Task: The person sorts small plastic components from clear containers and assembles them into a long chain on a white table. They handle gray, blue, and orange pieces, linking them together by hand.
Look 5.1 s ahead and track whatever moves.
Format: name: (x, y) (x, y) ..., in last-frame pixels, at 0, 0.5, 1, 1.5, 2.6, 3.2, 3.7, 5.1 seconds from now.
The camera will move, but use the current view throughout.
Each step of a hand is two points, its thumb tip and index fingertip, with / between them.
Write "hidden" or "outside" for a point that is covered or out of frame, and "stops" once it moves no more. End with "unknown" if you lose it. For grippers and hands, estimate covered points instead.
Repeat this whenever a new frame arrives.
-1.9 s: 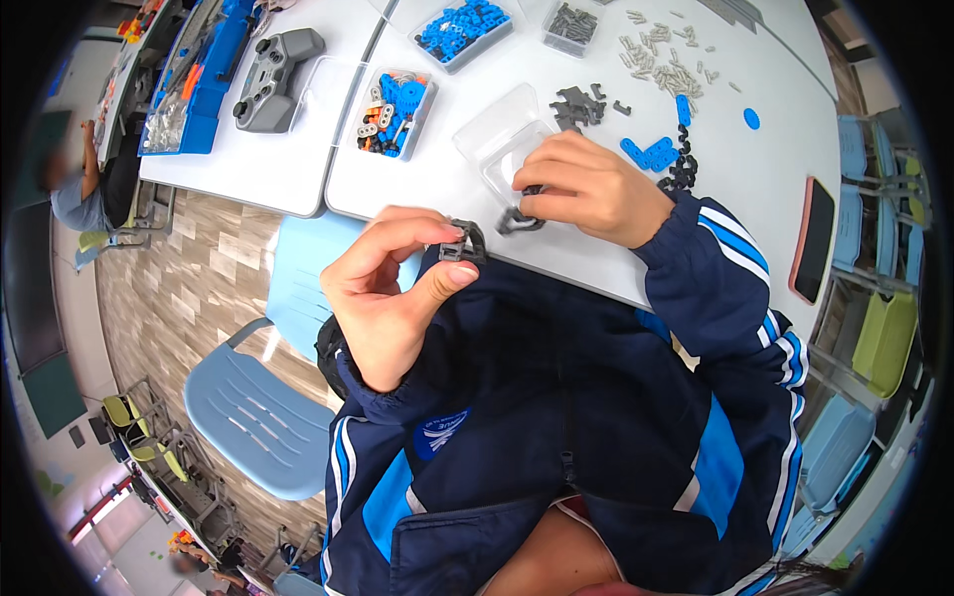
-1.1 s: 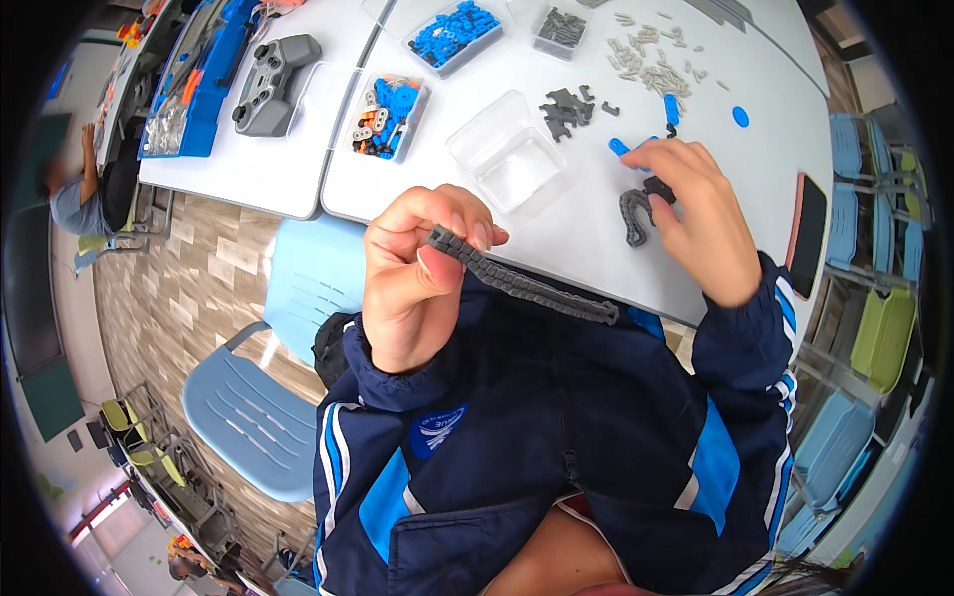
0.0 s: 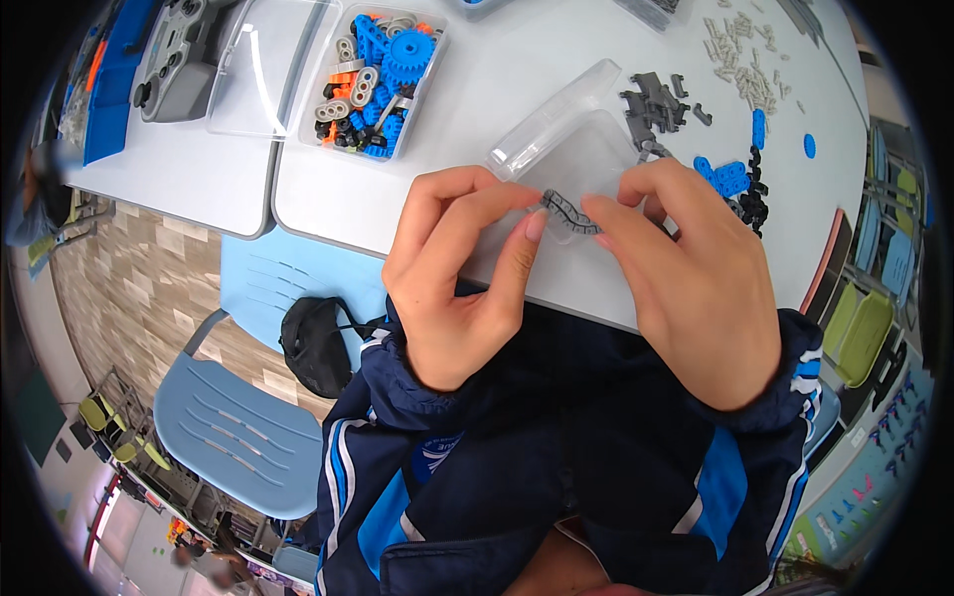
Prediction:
long gray link chain: (569, 215) (555, 215) (601, 205) (616, 128) (625, 169) (595, 169) (639, 170) (654, 173)
clear plastic box with hinged lid: (566, 152) (566, 152) (566, 152) (559, 161) (550, 173) (549, 172) (554, 175) (573, 182)
left hand: (532, 219)/(523, 197) (514, 222)/(544, 164) (516, 225)/(577, 167) (509, 227)/(552, 202) (513, 238)/(539, 219) (499, 237)/(548, 224) (499, 251)/(550, 227) (508, 255)/(550, 239)
right hand: (626, 240)/(606, 200) (600, 212)/(578, 199) (630, 247)/(593, 221) (615, 250)/(599, 218) (675, 181)/(658, 100) (618, 170)/(629, 113) (699, 144)/(666, 121) (691, 211)/(680, 125)

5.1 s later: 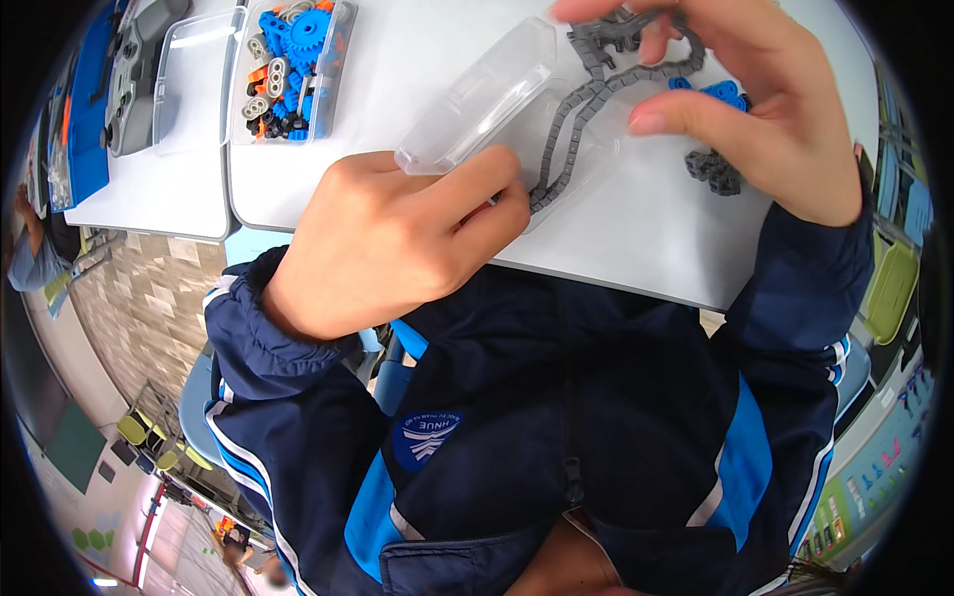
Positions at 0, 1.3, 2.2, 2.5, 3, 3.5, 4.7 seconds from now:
long gray link chain: (599, 92) (572, 108) (580, 122) (601, 114) (577, 142) (553, 151) (552, 159)
clear plastic box with hinged lid: (514, 122) (516, 122) (525, 117) (540, 111) (532, 115) (524, 121) (521, 124)
right hand: (650, 130)/(601, 22) (610, 132)/(554, 94) (579, 107)/(622, 20) (619, 114)/(592, 35) (630, 144)/(597, 98) (599, 151)/(562, 139) (615, 149)/(589, 127)

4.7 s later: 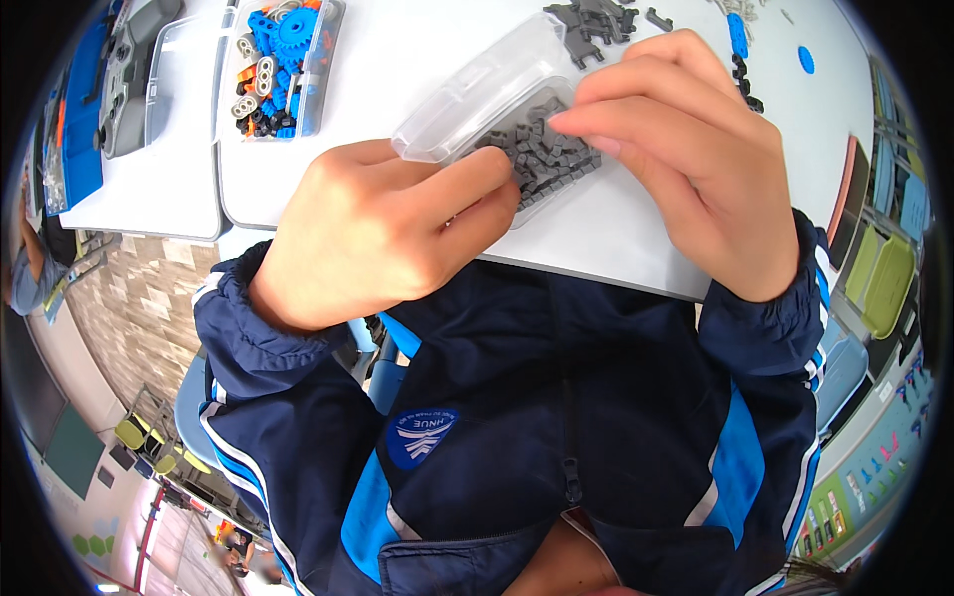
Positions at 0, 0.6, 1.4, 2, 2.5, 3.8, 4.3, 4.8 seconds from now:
long gray link chain: (541, 153) (526, 152) (514, 152) (517, 151) (520, 161) (516, 169) (526, 163) (510, 155)
clear plastic box with hinged lid: (510, 119) (508, 122) (497, 125) (491, 131) (506, 136) (503, 140) (513, 138) (500, 130)
left hand: (447, 216)/(491, 186) (444, 214)/(486, 187) (434, 228)/(473, 193) (431, 229)/(476, 194) (436, 233)/(473, 195) (433, 237)/(470, 200) (430, 224)/(471, 186) (464, 247)/(497, 198)
right hand: (605, 142)/(578, 120) (601, 170)/(600, 131) (578, 216)/(552, 134) (581, 215)/(586, 157) (565, 201)/(572, 166) (570, 195)/(567, 158) (573, 224)/(566, 173) (606, 244)/(608, 164)

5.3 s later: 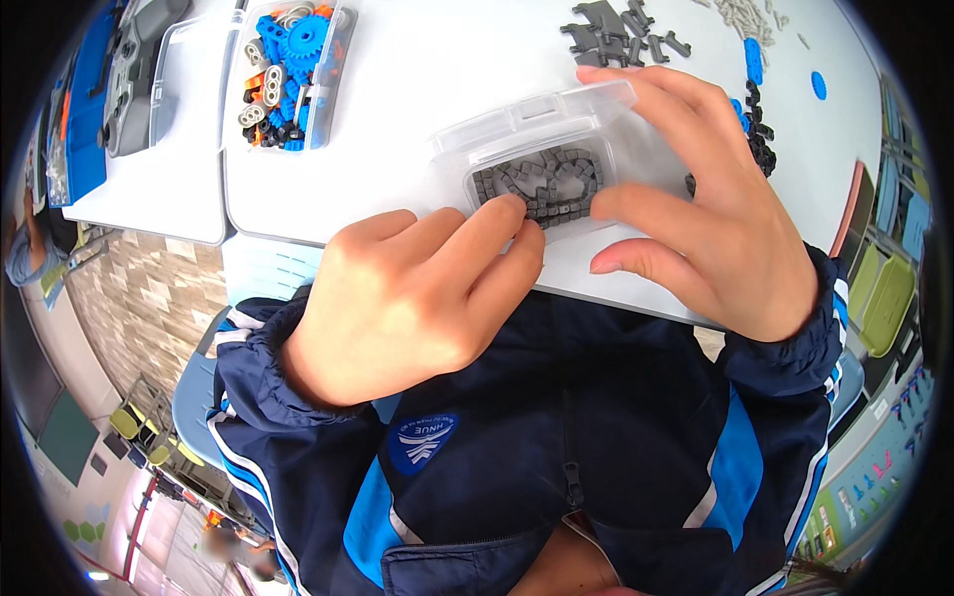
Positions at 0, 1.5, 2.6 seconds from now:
long gray link chain: (537, 186) (509, 173) (507, 181)
left hand: (494, 268)/(511, 234) (484, 271)/(506, 214) (510, 259)/(526, 239)
right hand: (617, 275)/(624, 207) (627, 260)/(593, 196) (603, 267)/(581, 193)

